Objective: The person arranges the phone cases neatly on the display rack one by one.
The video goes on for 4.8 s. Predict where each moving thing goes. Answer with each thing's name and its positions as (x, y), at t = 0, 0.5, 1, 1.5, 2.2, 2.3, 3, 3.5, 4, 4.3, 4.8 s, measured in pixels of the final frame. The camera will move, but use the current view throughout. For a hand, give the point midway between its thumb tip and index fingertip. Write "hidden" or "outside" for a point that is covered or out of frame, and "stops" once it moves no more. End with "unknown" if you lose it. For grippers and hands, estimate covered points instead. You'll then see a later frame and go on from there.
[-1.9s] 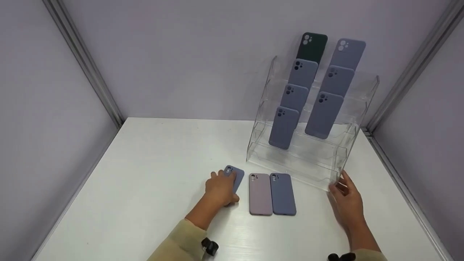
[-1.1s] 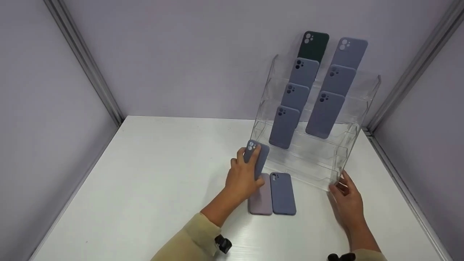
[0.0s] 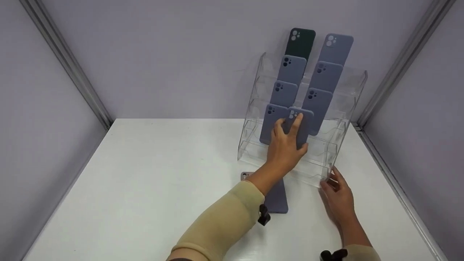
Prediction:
blue-gray phone case: (298, 129) (300, 133) (305, 132) stops
pale pink phone case: (251, 189) (251, 189) (251, 189) (251, 189) (251, 189) (251, 189) (251, 189) (251, 189) (250, 193) (245, 192) (238, 187)
left hand: (304, 129) (308, 130) (311, 133) (312, 134) (310, 137) (309, 139) (281, 143) (265, 167) (255, 192) (249, 190) (244, 187)

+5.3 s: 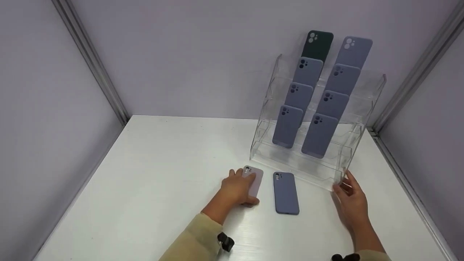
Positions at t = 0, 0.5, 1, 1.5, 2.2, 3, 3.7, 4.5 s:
pale pink phone case: (250, 185) (250, 182) (263, 167) (274, 147) (278, 144) (281, 148) stops
left hand: (257, 186) (255, 185) (266, 170) (280, 150) (286, 147) (287, 148) (286, 150) (290, 184)

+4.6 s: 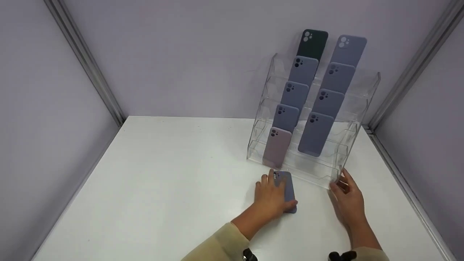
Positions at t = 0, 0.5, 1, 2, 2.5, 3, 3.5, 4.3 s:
blue-gray phone case: (284, 192) (280, 193) (277, 192) (285, 181) (301, 163) (304, 152) (304, 156) (306, 156)
left hand: (290, 187) (288, 196) (284, 197) (289, 186) (304, 167) (311, 154) (311, 157) (312, 158)

